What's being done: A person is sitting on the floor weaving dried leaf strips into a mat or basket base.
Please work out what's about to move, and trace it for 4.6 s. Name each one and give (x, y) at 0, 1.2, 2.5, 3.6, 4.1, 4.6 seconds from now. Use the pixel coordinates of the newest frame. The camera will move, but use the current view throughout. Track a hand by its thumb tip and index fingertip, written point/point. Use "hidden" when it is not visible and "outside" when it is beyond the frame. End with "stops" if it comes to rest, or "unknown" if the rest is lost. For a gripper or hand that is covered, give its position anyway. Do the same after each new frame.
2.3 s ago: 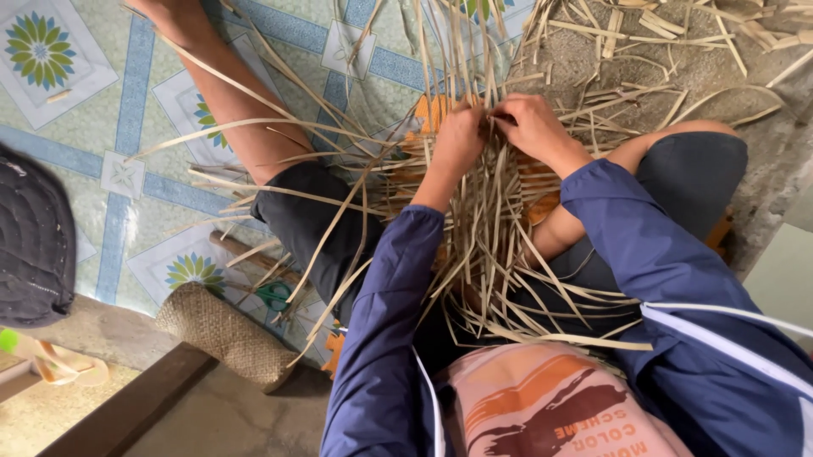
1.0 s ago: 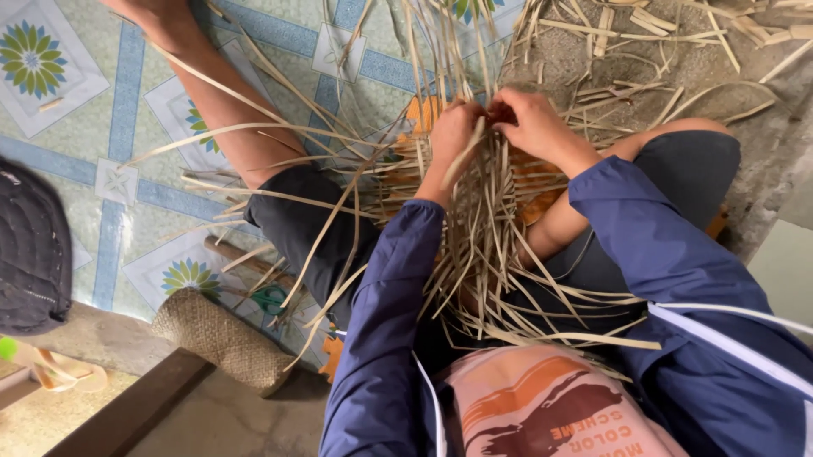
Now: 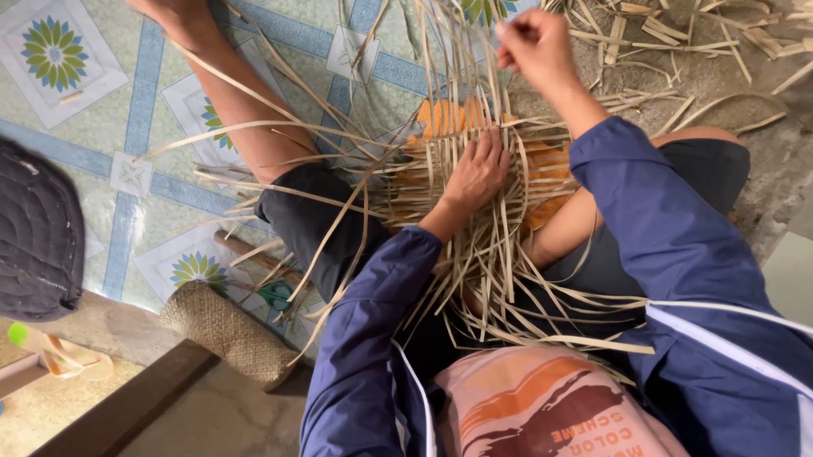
left hand: (500, 158)/(497, 144) (500, 118)/(493, 114) (505, 134)/(509, 121) (513, 161)/(511, 154) (440, 142)/(431, 130) (438, 130)/(437, 129)
right hand: (497, 45)/(500, 58) (510, 132)/(511, 124) (500, 103)/(507, 104) (513, 119)/(516, 115) (466, 135)/(458, 134) (440, 116)/(442, 101)

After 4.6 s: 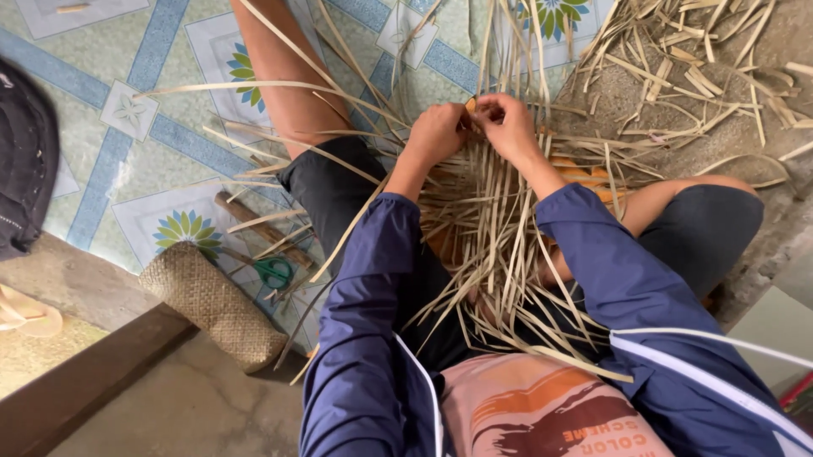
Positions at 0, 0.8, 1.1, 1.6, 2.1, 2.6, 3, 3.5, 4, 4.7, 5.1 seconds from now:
left hand: (466, 130)/(464, 129) (471, 131)/(470, 135) (470, 127)/(468, 139) (479, 134)/(477, 137) (481, 135)/(480, 133) (483, 133)/(478, 139) (479, 135)/(477, 142) (490, 139)/(484, 142) (492, 132)/(484, 138) (492, 130)/(485, 139) (491, 136)/(481, 144)
right hand: (472, 116)/(477, 103) (483, 135)/(481, 132) (476, 153)/(467, 148) (484, 154)/(482, 135) (485, 120)/(488, 114) (486, 150)/(486, 128) (486, 153)/(503, 125) (496, 118)/(499, 116) (504, 126)/(507, 115) (499, 148)/(495, 144) (495, 157)/(495, 143)

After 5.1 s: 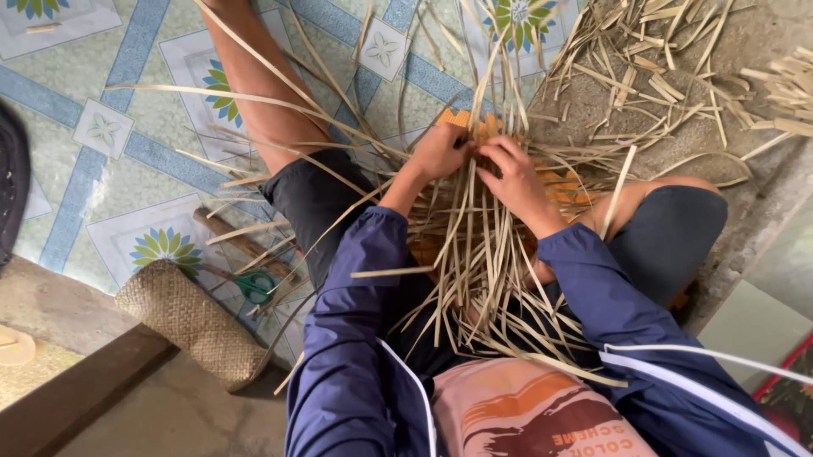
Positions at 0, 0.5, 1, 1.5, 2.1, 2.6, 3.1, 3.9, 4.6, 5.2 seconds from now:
partly woven leaf mat: (473, 213) (475, 210) (475, 212) (471, 214) (471, 218) (472, 219) (469, 219) (487, 210) (504, 197) (490, 183)
left hand: (473, 146)/(463, 153) (477, 144)/(472, 147) (479, 145)/(470, 149) (481, 148)/(465, 156) (479, 151)/(468, 160) (483, 163)/(472, 158) (486, 154)/(471, 157) (484, 144)/(467, 154) (498, 102)/(490, 99) (349, 112)/(352, 99)
right hand: (478, 166)/(478, 152) (486, 133)/(490, 130) (487, 140)/(490, 131) (482, 161)/(480, 157) (482, 166)/(481, 158) (495, 152)/(491, 147) (469, 170)/(471, 170) (462, 314)/(447, 271) (472, 326)/(437, 267) (701, 76)/(697, 59)

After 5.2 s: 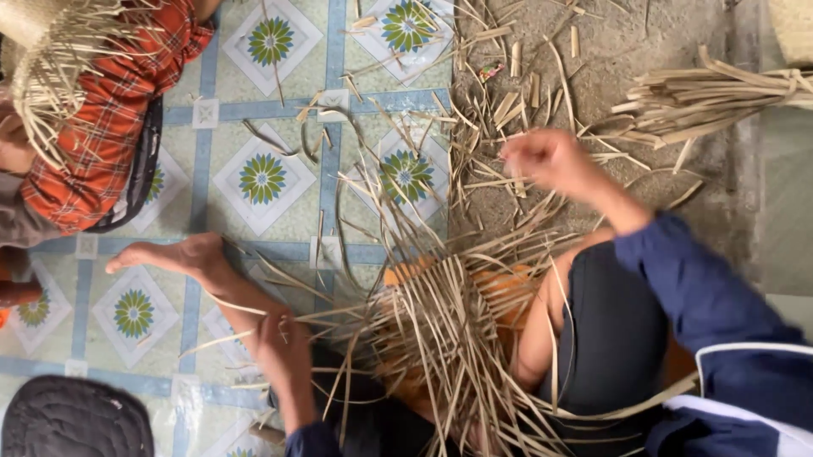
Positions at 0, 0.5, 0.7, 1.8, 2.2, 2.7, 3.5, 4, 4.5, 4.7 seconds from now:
long dried leaf strip: hidden (546, 113) (524, 161) (496, 281) (445, 324) (475, 318) (477, 265) (530, 224) (533, 229) (520, 237)
left hand: (290, 319)/(289, 309) (244, 372)/(241, 364) (298, 330)/(293, 318) (352, 358)/(374, 373) (426, 342)/(440, 340) (390, 417)/(386, 442) (279, 416)/(267, 392) (175, 217)/(179, 211) (176, 216)/(182, 211) (163, 225)/(169, 215)
right hand: (515, 170)/(504, 161) (538, 78)/(538, 79) (496, 123)/(499, 125) (616, 169)/(622, 158) (470, 315)/(456, 296) (578, 205)/(570, 200) (657, 156)/(650, 149) (669, 176)/(658, 166) (651, 176)/(637, 163) (616, 188)/(600, 183)

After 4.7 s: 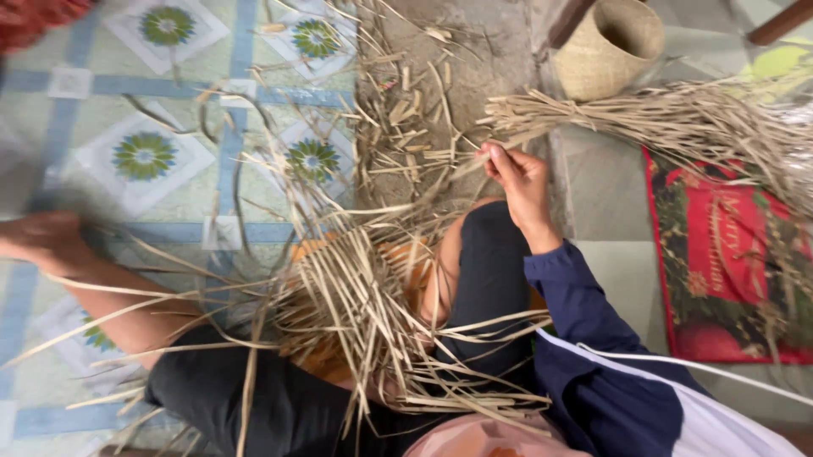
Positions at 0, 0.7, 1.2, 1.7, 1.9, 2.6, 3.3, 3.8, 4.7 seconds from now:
long dried leaf strip: (426, 201) (433, 225) (437, 238) (447, 235) (447, 238) (451, 244) (427, 222) (204, 268) (366, 268)
left hand: (21, 218)/(30, 207) (413, 263)/(429, 260) (398, 289)/(420, 298) (418, 305)/(427, 319) (418, 306)/(426, 320) (405, 299)/(420, 313) (204, 375)/(210, 381) (223, 323)/(215, 324) (379, 298)/(369, 291)
right hand: (492, 152)/(481, 150) (450, 182)/(443, 172) (472, 169)/(477, 164) (470, 169)/(469, 154) (477, 168)/(478, 155) (480, 162)/(478, 160) unknown

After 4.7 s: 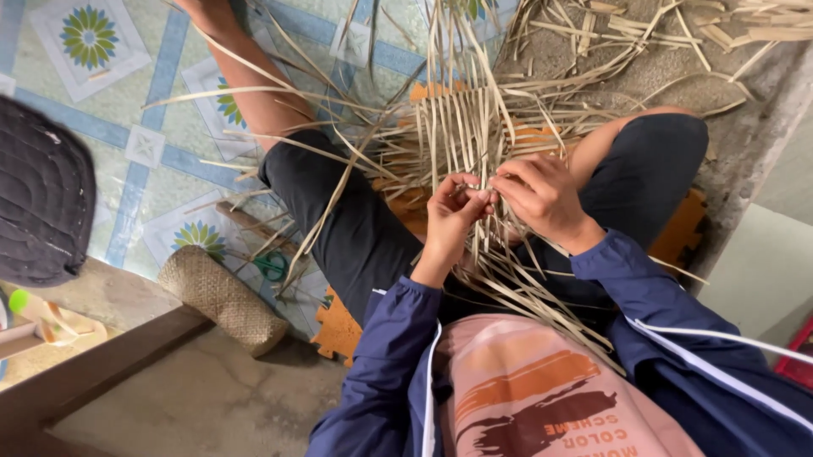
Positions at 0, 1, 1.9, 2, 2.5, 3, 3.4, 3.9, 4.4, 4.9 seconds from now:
long dried leaf strip: (489, 152) (508, 166) (456, 133) (480, 118) (408, 79) (361, 74) (362, 75) (362, 79) stops
left hand: (485, 191)/(477, 179) (484, 185)/(482, 165) (383, 143)/(380, 140) (353, 128)/(352, 125) (391, 84)/(394, 82) (363, 76)/(360, 75) (362, 75)/(359, 76) (362, 77)/(359, 80) stops
right hand: (493, 178)/(496, 183) (546, 166)/(539, 166) (577, 129)/(574, 123) (658, 100)/(663, 99) (536, 144)/(534, 142) (519, 188)/(525, 174) (524, 178)/(526, 171) (533, 177)/(532, 160) (529, 175)/(528, 162) (531, 171)/(528, 123)

